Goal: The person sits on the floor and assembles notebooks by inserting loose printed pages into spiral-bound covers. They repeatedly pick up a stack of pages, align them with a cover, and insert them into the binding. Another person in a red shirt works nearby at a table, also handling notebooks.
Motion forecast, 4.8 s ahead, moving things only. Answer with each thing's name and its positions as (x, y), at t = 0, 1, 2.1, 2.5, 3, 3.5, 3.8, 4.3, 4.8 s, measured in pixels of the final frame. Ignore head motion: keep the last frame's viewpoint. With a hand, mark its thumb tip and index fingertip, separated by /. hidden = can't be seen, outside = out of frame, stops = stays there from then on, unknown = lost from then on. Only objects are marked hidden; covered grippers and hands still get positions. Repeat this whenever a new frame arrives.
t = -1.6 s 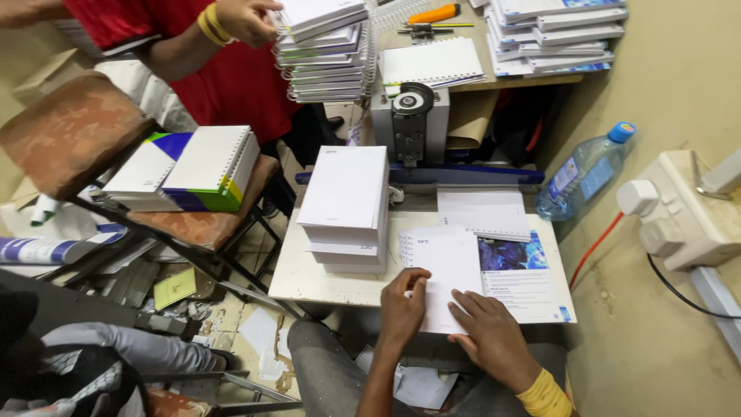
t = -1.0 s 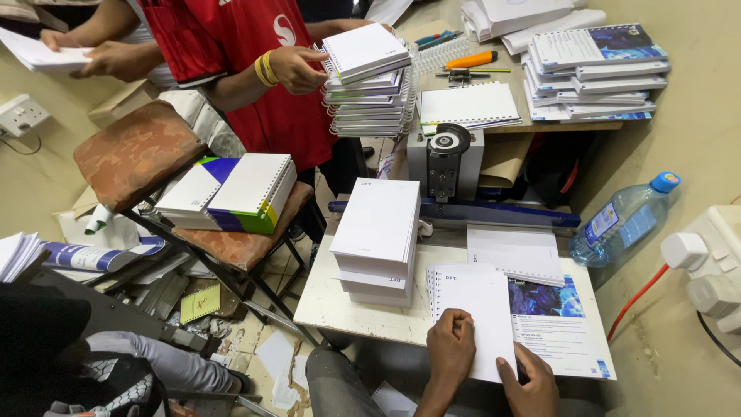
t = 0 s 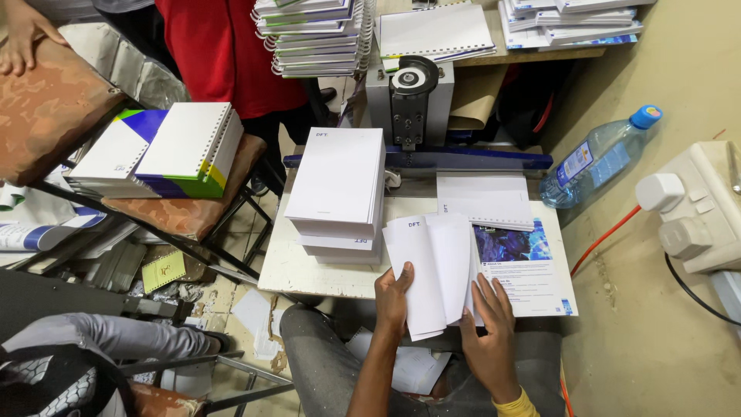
left hand: (412, 268)/(420, 274) (404, 271)/(415, 270) (395, 272)/(405, 272) (395, 269)/(409, 275) (403, 270)/(414, 273) (403, 275)/(409, 285) (401, 276)/(408, 282) (398, 274)/(410, 276) (404, 277)/(414, 283)
right hand: (465, 318)/(474, 288) (411, 327)/(418, 290) (488, 297)/(479, 279) (490, 294)/(479, 276) (433, 322)/(430, 287) (483, 296)/(469, 273) (501, 287)/(470, 271) (498, 287)/(472, 273) (495, 290)/(473, 274)

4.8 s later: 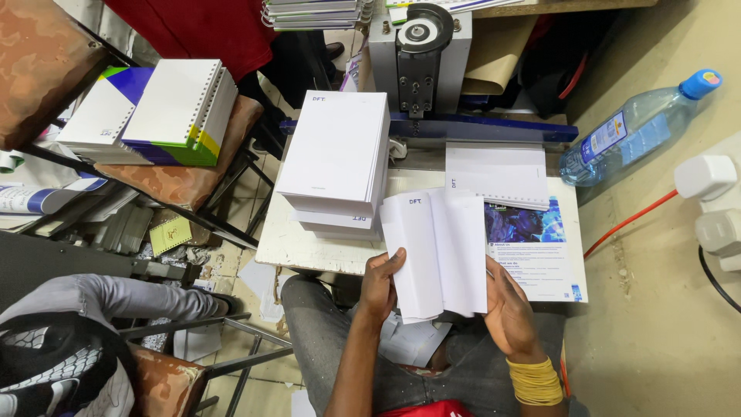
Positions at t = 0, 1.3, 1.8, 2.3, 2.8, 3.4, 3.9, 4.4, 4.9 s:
left hand: (405, 257)/(415, 263) (412, 255)/(406, 282) (401, 256)/(413, 261) (405, 254)/(401, 276) (407, 254)/(393, 279) (410, 254)/(400, 280) (408, 256)/(392, 281) (405, 256)/(399, 277) (406, 256)/(404, 274)
right hand: (502, 276)/(480, 256) (428, 310)/(431, 264) (504, 280)/(487, 258) (491, 288)/(504, 260) (481, 301)/(470, 289) (428, 311)/(431, 277) (489, 293)/(482, 264) (503, 287)/(484, 263) (490, 293)/(504, 264)

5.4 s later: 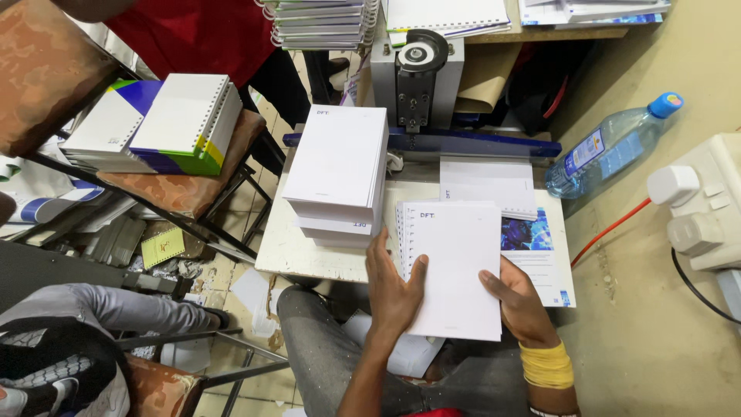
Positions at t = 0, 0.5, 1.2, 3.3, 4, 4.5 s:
bundle of white punched pages: (452, 270) (452, 263) (445, 274) (431, 292) (427, 288) (446, 274)
left hand: (425, 261)/(386, 236) (426, 264)/(429, 261) (391, 251)/(454, 246) (393, 287)/(405, 265) (405, 290)/(442, 270) (415, 255)/(419, 266)
right hand: (481, 272)/(466, 251) (481, 280)/(478, 249) (474, 296)/(454, 285) (497, 308)/(479, 291) (481, 314)/(479, 331) (509, 290)/(464, 264)

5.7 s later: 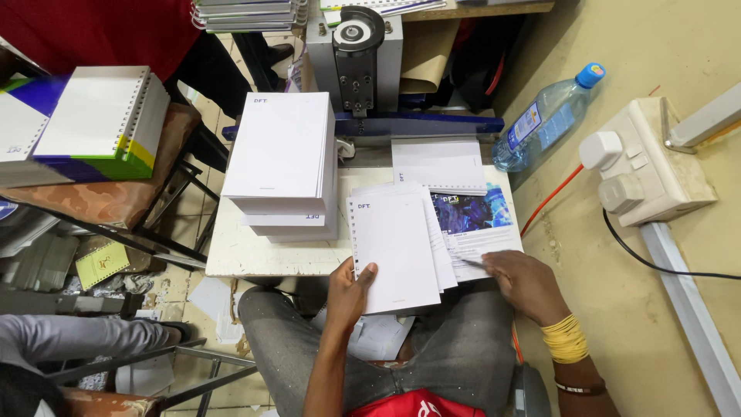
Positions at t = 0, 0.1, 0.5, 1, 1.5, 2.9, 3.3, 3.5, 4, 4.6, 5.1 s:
bundle of white punched pages: (394, 253) (392, 254) (393, 251) (389, 253) (380, 272) (406, 261) (456, 24) outside outside hidden hidden
blue and white printed sheet: (477, 234) (470, 232) (466, 249) (432, 232) (380, 272) (406, 261) (477, 18) outside outside hidden hidden
lined white punched sheet: hidden hidden hidden hidden hidden hidden (406, 240) (406, 240) (392, 231) (398, 240) (399, 239)
left hand: (366, 274)/(368, 278) (370, 274)/(372, 278) (368, 277)/(369, 281) (373, 266)/(368, 281) (364, 276)/(367, 264) (382, 244)/(381, 249) (325, 240)/(336, 235) (348, 254)/(357, 254) (396, 282)/(385, 265) (407, 303)/(405, 276) (414, 309)/(409, 263)
right hand: (493, 276)/(487, 274) (496, 261)/(492, 260) (472, 267)/(480, 270) (446, 284)/(446, 272) (429, 276)/(441, 243) (449, 279)/(429, 274) (506, 53)/(502, 60) outside (518, 12)/(500, 15) (493, 280)/(483, 260) (439, 293)/(433, 268)

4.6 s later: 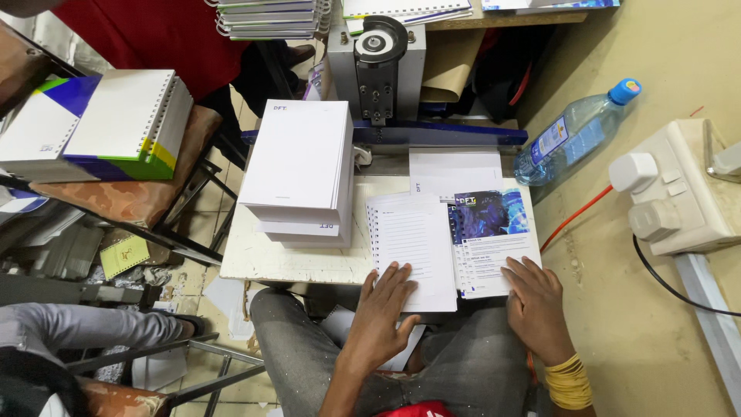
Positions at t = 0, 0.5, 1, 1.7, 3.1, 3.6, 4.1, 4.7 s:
lined white punched sheet: (413, 255) (414, 253) (378, 399) hidden hidden hidden hidden hidden
bundle of white punched pages: hidden hidden (408, 252) (406, 252) (409, 258) (394, 278) (398, 284) (406, 284)
left hand: (419, 319)/(419, 291) (426, 324)/(423, 278) (406, 296)/(409, 308) (398, 261)/(375, 287) (390, 254)/(381, 248) (366, 257)/(406, 250) (362, 282)/(376, 269) (359, 278)/(367, 266)
right hand: (510, 298)/(500, 277) (453, 310)/(448, 283) (448, 309)/(460, 287) (418, 320)/(421, 290) (453, 291)/(429, 270) (451, 291)/(434, 277) (459, 305)/(439, 290) (468, 307)/(450, 298)

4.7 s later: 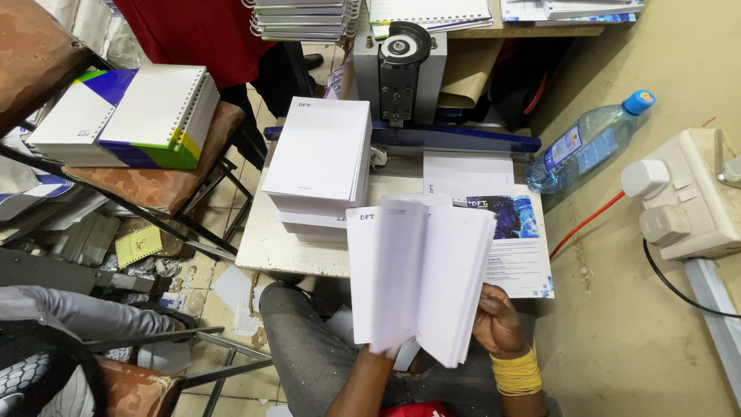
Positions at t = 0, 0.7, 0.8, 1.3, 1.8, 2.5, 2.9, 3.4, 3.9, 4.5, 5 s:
bundle of white punched pages: (419, 278) (422, 282) (422, 283) (414, 285) (441, 270) (418, 261) (416, 277) (416, 279) (415, 282) (439, 257) (437, 254)
blue and white printed sheet: (514, 246) (514, 246) (514, 246) (514, 246) (514, 246) (507, 244) (505, 263) (457, 251) (415, 281) (441, 260) (437, 258)
left hand: (373, 271)/(382, 260) (400, 273)/(425, 255) (406, 271)/(428, 254) (391, 289)/(428, 277) (414, 252)/(404, 259) (395, 267)/(396, 265) (394, 278)/(398, 283) (393, 275)/(400, 283) (397, 279)/(403, 281) (411, 258)/(408, 253) (409, 263)/(409, 260)
right hand: (480, 304)/(462, 295) (473, 311)/(456, 299) (474, 310)/(453, 291) (460, 316)/(457, 326) (467, 288)/(467, 251) (497, 316)/(498, 276) (505, 316)/(503, 297) (480, 301)/(477, 288) (417, 337)/(428, 288) (467, 259)/(464, 261) (454, 276)/(465, 253)

